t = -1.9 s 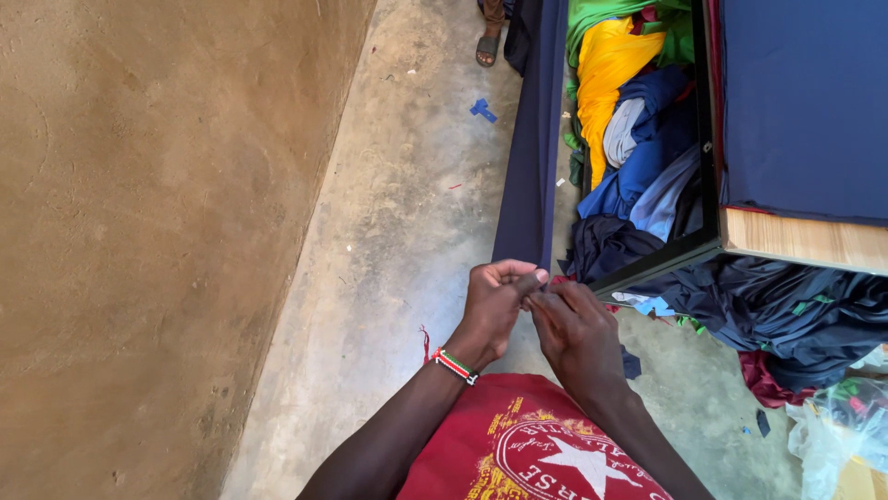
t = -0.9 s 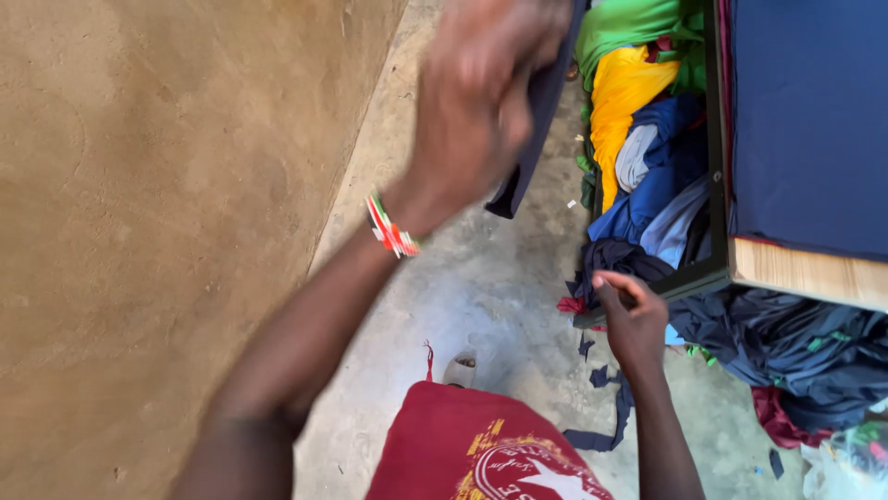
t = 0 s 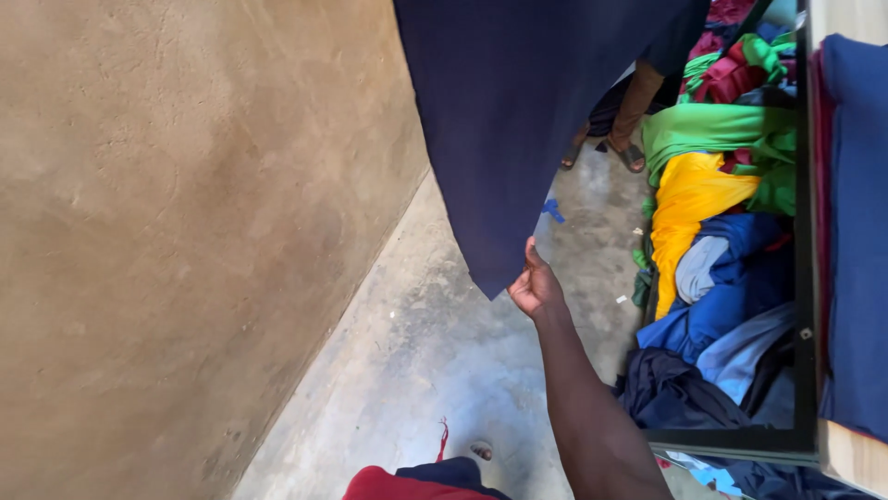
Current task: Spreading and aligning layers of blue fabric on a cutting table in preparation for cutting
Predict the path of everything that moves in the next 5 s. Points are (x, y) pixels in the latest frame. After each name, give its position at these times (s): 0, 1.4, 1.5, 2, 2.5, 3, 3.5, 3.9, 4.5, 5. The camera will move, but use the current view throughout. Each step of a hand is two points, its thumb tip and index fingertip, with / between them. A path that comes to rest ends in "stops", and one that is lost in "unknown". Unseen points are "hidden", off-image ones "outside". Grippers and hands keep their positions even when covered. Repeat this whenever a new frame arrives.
navy blue fabric sheet: (520, 97) outside outside outside outside outside outside outside outside outside

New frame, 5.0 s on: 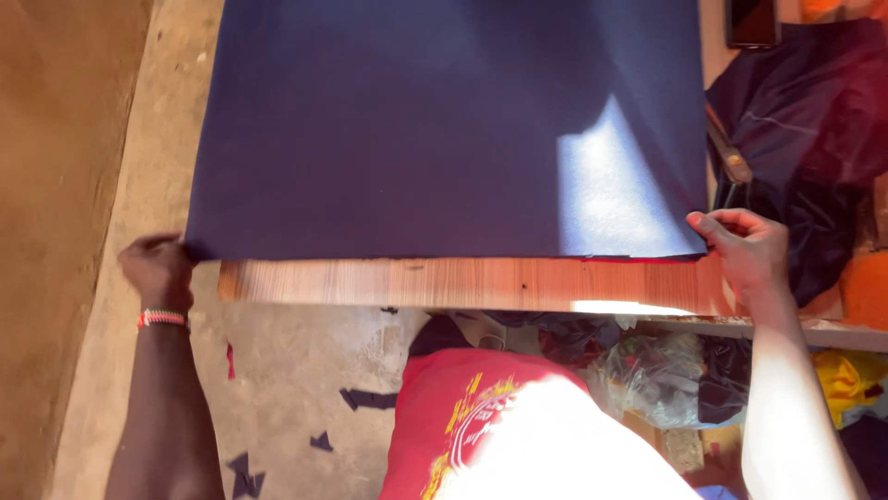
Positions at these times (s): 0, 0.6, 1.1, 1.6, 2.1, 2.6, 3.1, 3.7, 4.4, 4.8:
navy blue fabric sheet: (455, 128) (475, 70) (530, 117) (543, 117) (550, 119) (538, 121) (563, 120) (568, 120) (558, 121) (551, 121)
left hand: (181, 242)/(176, 233) (651, 223)/(665, 200) (708, 198)/(690, 202) (719, 218)/(691, 218) (707, 225)/(686, 206) (697, 222)/(683, 218) (718, 229)/(724, 182) (714, 225)/(718, 215) (714, 240)/(699, 200) (711, 234)/(692, 200)
right hand: (694, 216)/(704, 219) (699, 221)/(706, 224) (707, 236)/(714, 235) (724, 244)/(731, 241) (728, 240)/(734, 241) (726, 237)/(723, 244) (733, 240)/(730, 245) (741, 244)/(736, 244) (732, 256)/(743, 242) (726, 255)/(733, 256)

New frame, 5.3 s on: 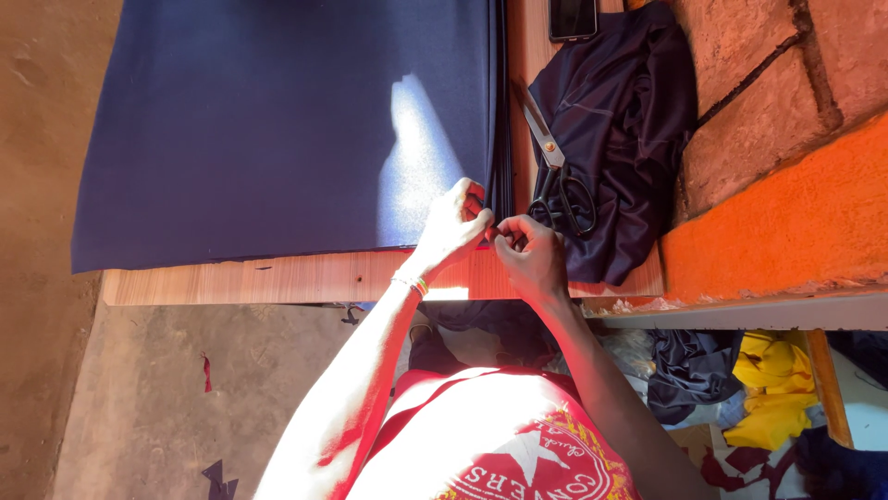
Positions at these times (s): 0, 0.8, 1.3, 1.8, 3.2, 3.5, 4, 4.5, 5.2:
left hand: (497, 219)/(485, 203) (482, 216)/(478, 174) (486, 212)/(501, 200) (488, 210)/(484, 203) (489, 209)/(489, 212) (494, 222)/(485, 217) (483, 217)/(503, 177) (491, 212)/(490, 213) (484, 214)/(502, 203)

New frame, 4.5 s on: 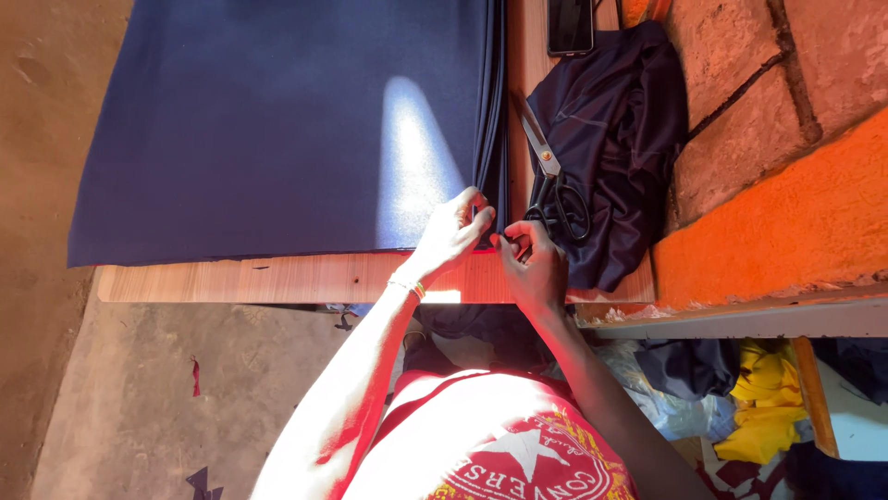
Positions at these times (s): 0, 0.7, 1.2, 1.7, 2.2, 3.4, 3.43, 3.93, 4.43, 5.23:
navy blue fabric sheet: (298, 129) (298, 127) (298, 128) (298, 126) (298, 128) (300, 128) (300, 127) (310, 116) (333, 96) (333, 96)
left hand: (488, 217)/(488, 218) (482, 218)/(500, 208) (487, 229)/(491, 216) (484, 227)/(500, 218) (494, 221)/(496, 219) (490, 228)/(508, 191) (489, 228)/(509, 192) (503, 252)/(509, 217) (507, 273)/(502, 264) (398, 265)/(397, 255)
right hand: (502, 241)/(508, 235) (491, 240)/(491, 234) (505, 244)/(513, 242) (495, 241)/(496, 236) (502, 243)/(513, 239) (504, 239)/(509, 234) (503, 239)/(507, 234) (517, 210)/(518, 205) (432, 190)/(442, 145) (433, 172)/(458, 126)

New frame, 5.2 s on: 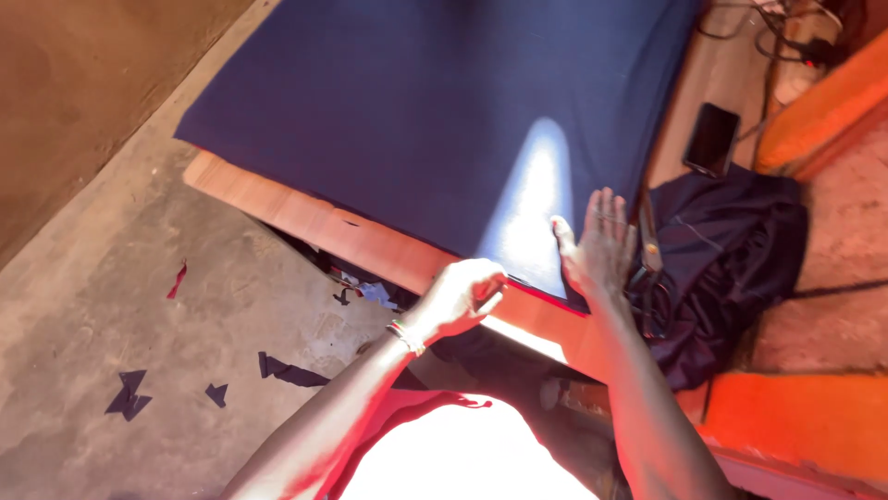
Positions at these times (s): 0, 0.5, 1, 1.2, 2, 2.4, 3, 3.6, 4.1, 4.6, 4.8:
left hand: (500, 294)/(505, 284) (215, 241)/(220, 244) (164, 227)/(169, 231) (167, 185)/(171, 191) (17, 81)/(26, 91) outside (50, 44)/(81, 70) (11, 1)/(33, 10) outside outside outside

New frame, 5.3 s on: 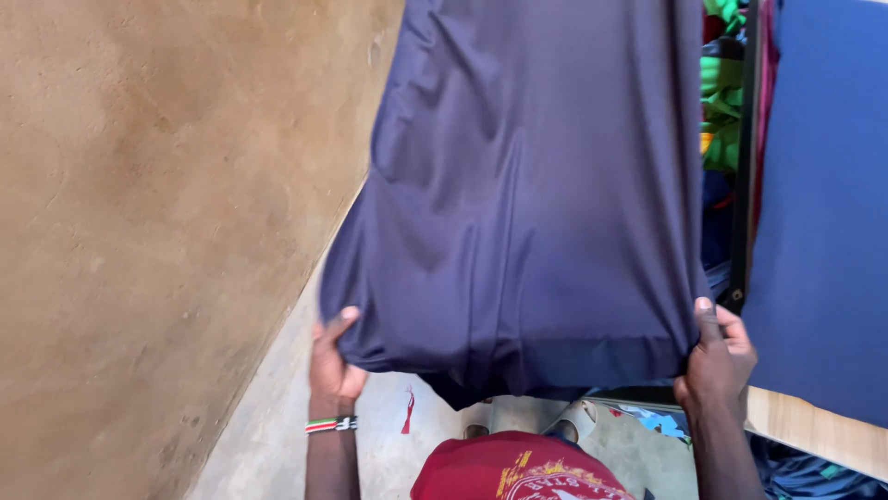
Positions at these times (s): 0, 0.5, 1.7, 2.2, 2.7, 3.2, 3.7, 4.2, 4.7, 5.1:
navy blue fabric sheet: (534, 201) (517, 194) (600, 233) (623, 229) (616, 260) (658, 282) (585, 195) (593, 170) (645, 163) (613, 182)
left hand: (363, 315)/(354, 290) (520, 329)/(512, 323) (435, 291)/(423, 288) (462, 287)/(446, 290) (531, 355)/(527, 338) (539, 355)/(535, 344) (564, 300)/(557, 291) (584, 309)/(582, 307) (594, 293)/(591, 279) (542, 294)/(534, 275)
right hand: (704, 301)/(704, 308) (579, 307)/(582, 298) (873, 382)/(884, 383) (886, 383)/outside (805, 400)/(815, 369) (814, 387)/(808, 389) (604, 308)/(606, 293) (594, 268)/(590, 285) (663, 263)/(644, 268) (653, 276)/(641, 288)

